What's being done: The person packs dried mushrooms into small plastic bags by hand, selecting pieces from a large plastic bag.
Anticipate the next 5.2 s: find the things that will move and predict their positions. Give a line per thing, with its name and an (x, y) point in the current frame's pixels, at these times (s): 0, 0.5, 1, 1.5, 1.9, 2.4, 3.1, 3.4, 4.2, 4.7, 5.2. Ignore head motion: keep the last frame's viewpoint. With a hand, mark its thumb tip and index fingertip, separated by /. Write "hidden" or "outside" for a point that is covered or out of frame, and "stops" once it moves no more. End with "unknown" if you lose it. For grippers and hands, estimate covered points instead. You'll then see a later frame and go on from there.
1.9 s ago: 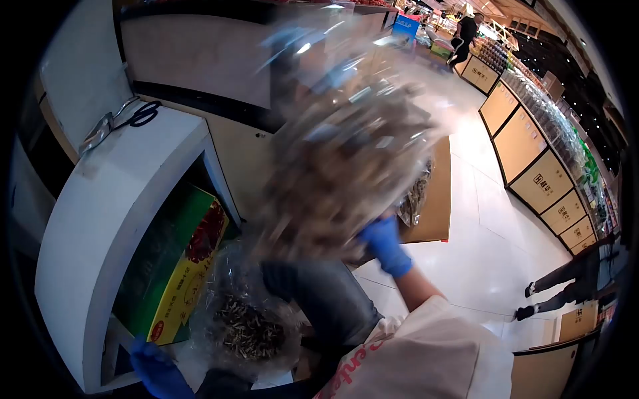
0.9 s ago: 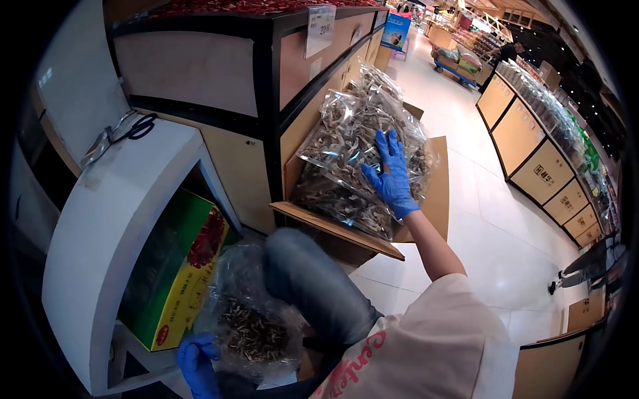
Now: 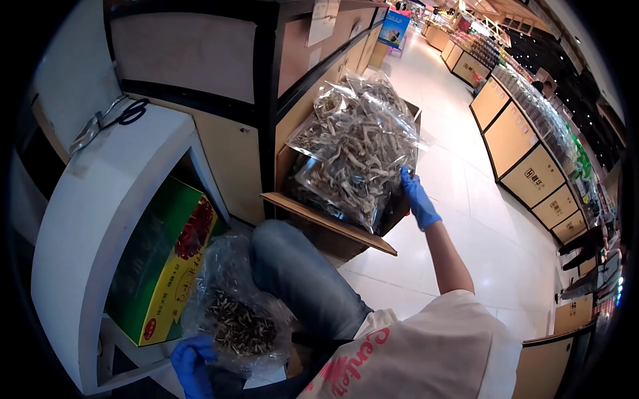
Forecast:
clear bag filled with dried mushrooms: (356, 170) (356, 170) (356, 170) (356, 170) (367, 175) (372, 174) (336, 166) (345, 182) (346, 211) (342, 196) (332, 188)
open brown cardboard box: (344, 182) (345, 189) (359, 167) (386, 148) (374, 154) (368, 154) (369, 159) (350, 173) (351, 188) (353, 175) (351, 178)
left hand: (184, 347)/(200, 340) (188, 353)/(202, 343) (334, 257)/(332, 245) (358, 215)/(341, 194) (340, 206)/(336, 199) (341, 212)/(340, 209) (324, 208)/(328, 207) (330, 215)/(331, 212) (348, 256)/(345, 259) (357, 237)/(349, 240) (358, 230)/(356, 230)
right hand: (403, 167)/(400, 178) (442, 182)/(427, 183) (429, 177)/(418, 173) (415, 173)/(415, 169) (420, 190)/(417, 179) (407, 200)/(413, 182) (368, 186)/(377, 161) (377, 161)/(388, 133) (415, 190)/(414, 178) (380, 222)/(388, 186) (374, 213)/(374, 186)

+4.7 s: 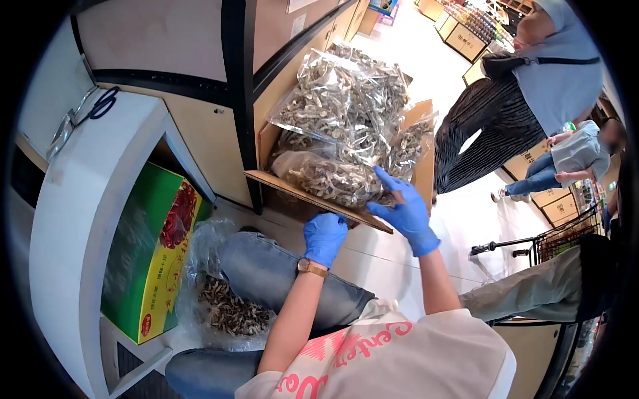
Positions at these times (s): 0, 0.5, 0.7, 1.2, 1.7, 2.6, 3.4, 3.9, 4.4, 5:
clear bag filled with dried mushrooms: (329, 178) (319, 170) (336, 186) (336, 186) (346, 126) (354, 80) stops
left hand: (346, 219)/(338, 222) (347, 211)/(346, 211) (344, 237)/(342, 231) (343, 217)/(338, 210) (348, 206)/(343, 205) (348, 227)/(344, 235) (231, 341)/(235, 338) (184, 348)/(176, 336) (205, 355)/(195, 342) (196, 346)/(189, 336)
right hand: (372, 207)/(380, 168) (365, 195)/(364, 165) (405, 194)/(412, 178) (387, 210)/(400, 175) (408, 151)/(406, 142) (419, 186)/(413, 203) (259, 291)/(272, 302) (146, 265)/(133, 257) (146, 252)/(133, 243) (144, 258)/(142, 258)

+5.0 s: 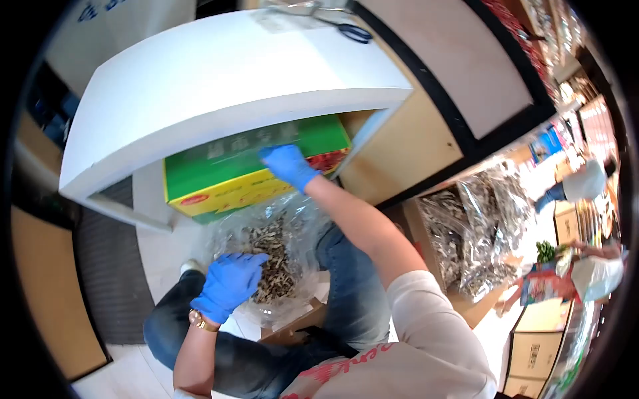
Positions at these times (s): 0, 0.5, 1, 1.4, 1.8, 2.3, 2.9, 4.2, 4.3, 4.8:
small clear zip bag: (245, 153) (236, 221) (224, 207) (217, 226) (230, 224) (219, 229) (231, 222) (246, 209) (244, 226) (228, 253)
left hand: (258, 271)/(262, 258) (243, 240)/(213, 205) (236, 244)/(234, 230) (228, 252)/(228, 247) (243, 256)/(238, 260) (243, 260)/(237, 263) (234, 248)/(231, 252) (226, 248)/(220, 256) (264, 260)/(254, 264) (279, 297)/(276, 283)
right hand: (271, 163)/(269, 161) (239, 227)/(229, 210) (234, 237)/(221, 192) (229, 255)/(232, 234) (246, 255)/(244, 248) (245, 244)/(236, 228) (252, 250)/(250, 250) (245, 202)/(249, 173) (229, 225)/(227, 197) (228, 242)/(228, 206)

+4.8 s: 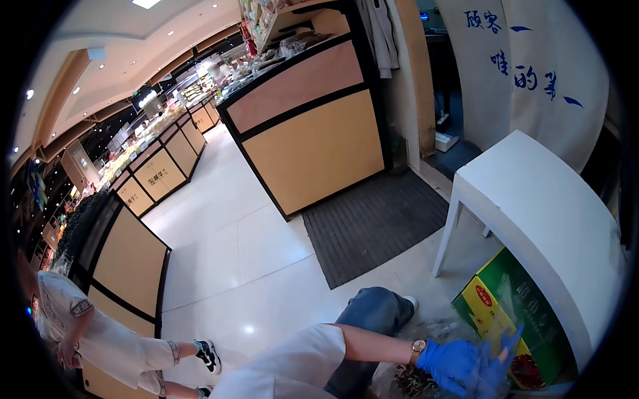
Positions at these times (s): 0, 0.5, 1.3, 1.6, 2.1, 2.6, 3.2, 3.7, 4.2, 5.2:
small clear zip bag: (484, 349) (485, 372) (448, 390) (447, 382) (458, 372) (435, 386) (431, 377) (421, 379) (423, 374) (430, 387)
left hand: (461, 396)/(470, 390) (467, 386)/(503, 357) outside (446, 389)/(464, 384) (444, 363)/(449, 359) (426, 374)/(435, 370) (419, 370)/(426, 369) (405, 373)/(415, 372) (407, 371)/(417, 374) (430, 368)/(441, 364)
right hand: (492, 346)/(511, 332) (482, 360)/(496, 338) (425, 372)/(431, 357) (428, 381)/(426, 374) (493, 388)/(488, 374) outside/(522, 386) (418, 368)/(416, 367) (406, 367)/(400, 367) (409, 369)/(402, 368) (391, 378)/(390, 378)

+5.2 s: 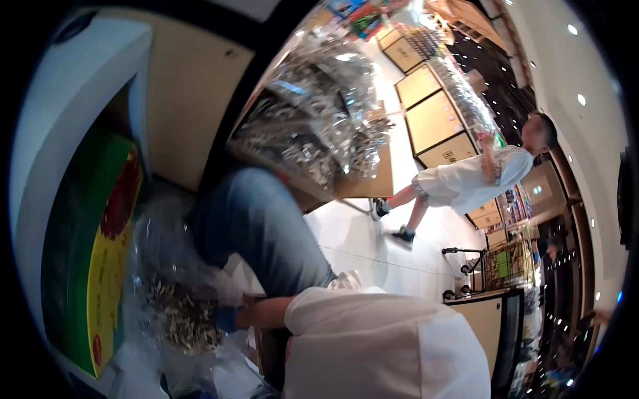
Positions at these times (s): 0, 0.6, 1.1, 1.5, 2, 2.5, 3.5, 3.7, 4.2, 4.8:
small clear zip bag: (235, 374) (205, 386) (208, 375) (212, 376) (207, 382) (207, 373) (202, 381) (194, 381) (187, 389) (191, 379)
handful of dried mushrooms: hidden hidden hidden hidden (167, 285) (172, 311) (191, 382) (183, 375) (180, 392) hidden
left hand: outside/(212, 397) outside outside/(216, 396) (234, 395)/(224, 392) (223, 393)/(215, 390) (220, 383)/(207, 384) (212, 390)/(200, 394) (209, 395)/(196, 397) outside (208, 397)/outside
right hand: (224, 327)/(223, 325) (167, 270)/(161, 259) (196, 299)/(173, 300) (192, 308)/(180, 315) (169, 297)/(165, 293) (160, 305)/(146, 290) (194, 375)/(171, 373) (180, 354)/(176, 356) (215, 289)/(189, 293) (154, 252)/(156, 241)

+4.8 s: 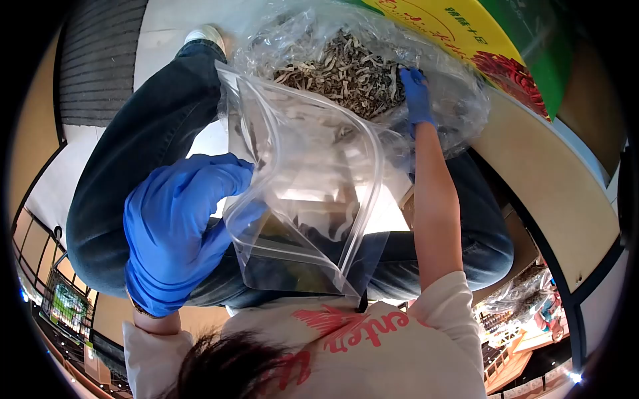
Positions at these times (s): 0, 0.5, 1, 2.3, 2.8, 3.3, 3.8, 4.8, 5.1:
small clear zip bag: (305, 185) (316, 184) (313, 176) (304, 197) (316, 204) (310, 208) (316, 207) (306, 206) (308, 210)
handful of dried mushrooms: hidden hidden hidden (383, 90) (520, 263) (394, 233) hidden hidden hidden
left hand: (257, 215)/(229, 184) (251, 197)/(252, 173) (256, 200)/(259, 181) (272, 219)/(267, 196) (288, 220)/(285, 203) (286, 221)/(286, 204) (287, 227)/(288, 211) (261, 234)/(280, 222) (267, 235)/(285, 222)
right hand: (405, 71)/(410, 71) (378, 45)/(395, 44) (340, 74)/(345, 63) (374, 85)/(384, 72) (520, 284)/(540, 218) (380, 265)/(422, 262) (484, 193)/(482, 175) (354, 91)/(361, 87) (317, 110)/(336, 90)

